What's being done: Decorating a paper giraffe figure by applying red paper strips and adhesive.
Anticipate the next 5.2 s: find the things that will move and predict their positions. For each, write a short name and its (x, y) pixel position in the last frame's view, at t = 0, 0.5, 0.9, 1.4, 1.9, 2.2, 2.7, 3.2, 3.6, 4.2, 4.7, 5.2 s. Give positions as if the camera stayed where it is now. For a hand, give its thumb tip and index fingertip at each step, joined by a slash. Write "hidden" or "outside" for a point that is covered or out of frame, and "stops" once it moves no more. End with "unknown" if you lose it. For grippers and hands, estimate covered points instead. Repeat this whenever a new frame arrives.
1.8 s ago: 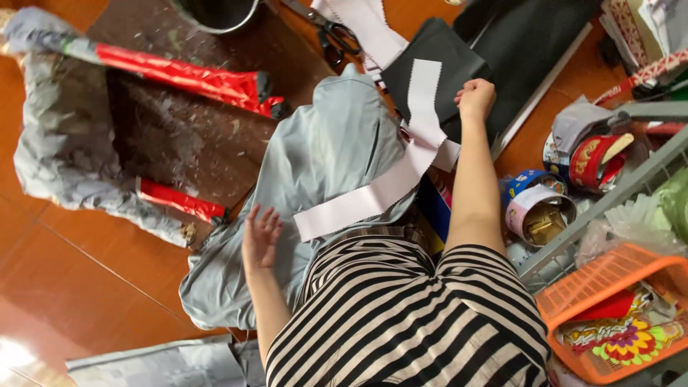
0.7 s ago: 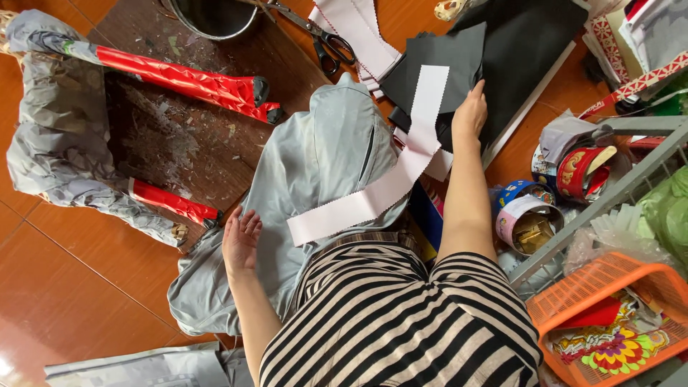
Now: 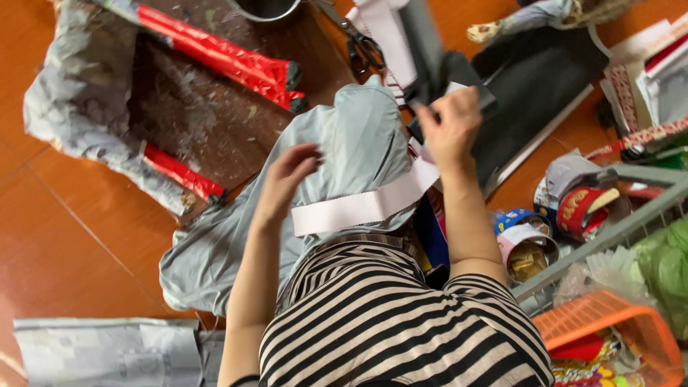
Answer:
black paper square: (421, 48) (298, 116) (284, 114) (252, 146) (222, 179) (215, 176) (204, 164) (175, 186) (206, 175) (171, 193) (170, 181) (179, 169)
bunch of black paper sheets: (428, 54) (306, 97) (460, 43) (447, 84) stops
left hand: (311, 161)/(316, 147) (308, 134)/(305, 137) (265, 149)/(266, 152) (251, 161)/(252, 162) (246, 185)/(257, 180) (238, 195)/(257, 179) (198, 180)/(211, 160) (198, 182)/(216, 165) (208, 156)/(219, 145) (173, 189)/(190, 167) (200, 157)/(197, 153) (198, 154)/(209, 141)
right hand: (415, 105)/(436, 110) (337, 138)/(351, 124) (475, 82)/(495, 72) (465, 100)/(502, 64) (254, 145)/(241, 130) (254, 153)/(249, 153) (255, 134)/(226, 104) (200, 170)/(192, 167) (244, 165)/(213, 165) (192, 175)/(190, 170) (175, 157)/(184, 149) (175, 149)/(185, 142)

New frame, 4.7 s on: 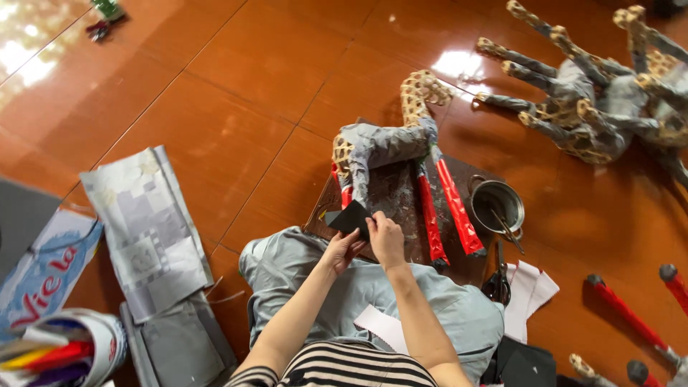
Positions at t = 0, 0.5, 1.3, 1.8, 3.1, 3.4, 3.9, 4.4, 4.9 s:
paper-covered bamboo giraffe figure: (387, 145) (387, 145) (385, 157) (379, 157) (363, 158) (360, 162) (358, 163) (362, 157) (374, 154)
black paper square: (350, 219) (365, 222) (360, 246) (365, 243) (347, 247) stops
red paper strip with white back: (385, 328) (385, 328) (385, 328) (385, 328) (385, 328) (366, 342) (376, 330) (396, 304) (510, 211)
left hand: (358, 229)/(356, 226) (359, 226)/(368, 229) (357, 224)/(360, 222) (355, 229)/(358, 229) (357, 232)/(356, 237) stops
right hand: (369, 217)/(374, 219) (379, 215)/(385, 219) (364, 233)/(364, 232) (346, 273)/(356, 254) (379, 231)/(385, 217) (397, 337)/(404, 310) (400, 321)/(409, 324) (429, 294)/(429, 287) (537, 209)/(538, 207)

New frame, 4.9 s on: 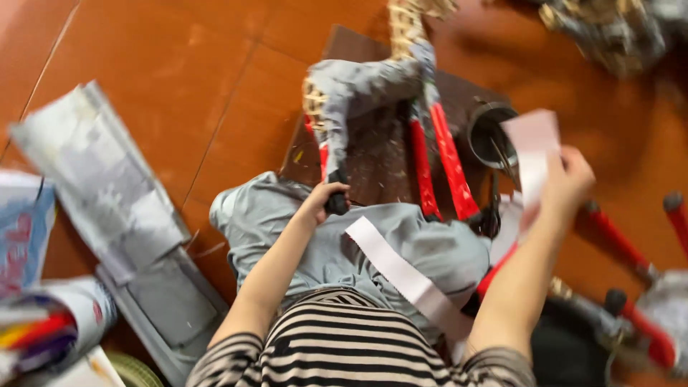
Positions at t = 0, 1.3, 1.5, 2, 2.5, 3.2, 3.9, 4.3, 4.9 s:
black paper square: (337, 198) (349, 149) (334, 153) (328, 150) stops
red paper strip with white back: (532, 177) (440, 178) (420, 199) (404, 184) (405, 174) (389, 168) (398, 181) (396, 179) (375, 175)
left hand: (347, 187)/(348, 186) (331, 155)/(345, 163) (305, 152)/(334, 153) (320, 169)/(325, 173) (322, 172)/(326, 174) (328, 174)/(329, 174) (356, 180)/(345, 166) (348, 183)/(348, 176) (326, 179)/(302, 161)
right hand: (553, 155)/(554, 151) (385, 172)/(379, 155) (341, 178)/(329, 166) (370, 183)/(366, 188) (372, 171)/(371, 174) (370, 169)/(371, 164) (377, 183)/(372, 199) (350, 176)/(366, 160) (338, 168)/(332, 163)

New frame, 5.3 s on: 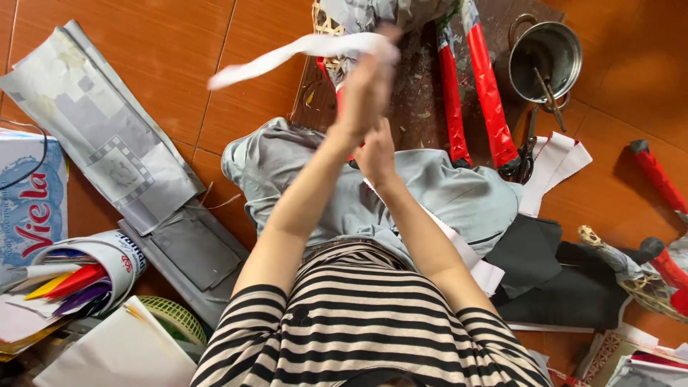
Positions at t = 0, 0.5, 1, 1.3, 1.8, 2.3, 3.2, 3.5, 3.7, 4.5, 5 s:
paper-covered bamboo giraffe figure: (398, 13) (390, 14) (385, 18) (382, 13) (380, 9) (382, 13) (381, 19) (387, 17) (395, 14) (390, 7) (385, 5)
red paper strip with white back: (312, 46) (394, 104) (355, 96) (342, 108) (330, 16) (390, 109) (343, 120) (343, 120) (319, 102) (388, 87) (367, 92)
left hand: (387, 68)/(389, 42) (370, 130)/(360, 112) (370, 134)/(357, 115) (359, 138)/(323, 105) (339, 29)/(332, 9) (359, 113)/(344, 95) (366, 134)/(351, 105) (373, 149)/(334, 105) (314, 92)/(275, 64) (364, 99)/(346, 79) (362, 106)/(339, 81)
right hand: (353, 132)/(375, 103) (382, 119)/(375, 118) (348, 113)/(356, 114) (352, 111)/(345, 110) (336, 125)/(354, 93) (380, 106)/(373, 123) (346, 95)/(341, 107) (350, 100)/(339, 108) (357, 96)/(342, 104) (376, 92)/(370, 93) (370, 88)/(367, 87)

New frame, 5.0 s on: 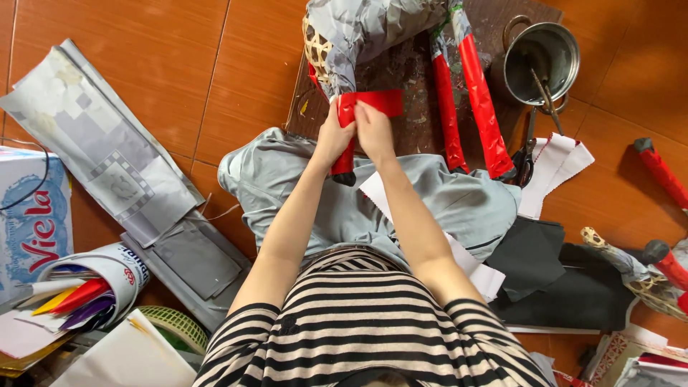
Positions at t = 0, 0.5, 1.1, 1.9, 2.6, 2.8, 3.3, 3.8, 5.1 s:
paper-covered bamboo giraffe figure: (376, 24) (386, 12) (381, 12) (383, 19) (368, 26) (363, 27) (359, 35) (358, 28) (398, 10)
red paper strip with white back: (363, 105) (321, 108) (347, 76) (338, 116) (324, 105) (308, 104) (284, 124) (273, 133) (370, 117)
left hand: (359, 120)/(336, 95) (356, 115)/(310, 81) (346, 67)/(324, 37) (360, 95)/(359, 101) (344, 107)/(355, 105) (333, 105)/(358, 115) (354, 114)/(355, 121) (354, 113)/(359, 121) (342, 74)/(344, 64)
right hand: (366, 102)/(363, 101) (348, 91)/(340, 93) (372, 69)/(366, 86) (344, 151)/(349, 136) (380, 87)/(376, 86) (378, 88)/(374, 85) (391, 95)/(396, 85) (327, 88)/(332, 87) (351, 124)/(366, 103)

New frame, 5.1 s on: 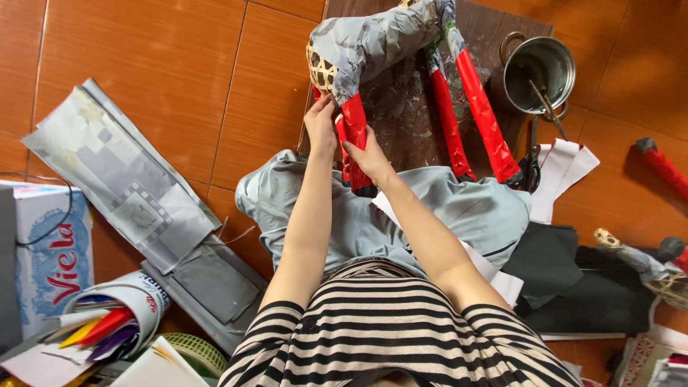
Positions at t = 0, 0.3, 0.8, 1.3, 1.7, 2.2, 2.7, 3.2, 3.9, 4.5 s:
paper-covered bamboo giraffe figure: (378, 41) (382, 39) (389, 21) outside outside outside outside outside outside (335, 14)
red paper strip with white back: (354, 124) (369, 124) (380, 154) stops
left hand: (332, 99)/(334, 90) (342, 106)/(343, 93) (327, 118)/(309, 101) (297, 122)/(266, 76) (283, 117)/(258, 81) (289, 104)/(259, 72) (310, 117)/(278, 70) (310, 122)/(280, 75) (319, 135)/(290, 89) (251, 146)/(263, 141)
right hand: (344, 143)/(356, 123) (346, 140)/(352, 124) (355, 118)/(362, 95) (381, 133)/(371, 90) (345, 125)/(350, 83) (360, 118)/(375, 82) (344, 0)/outside (360, 7)/outside outside (426, 171)/(421, 168)

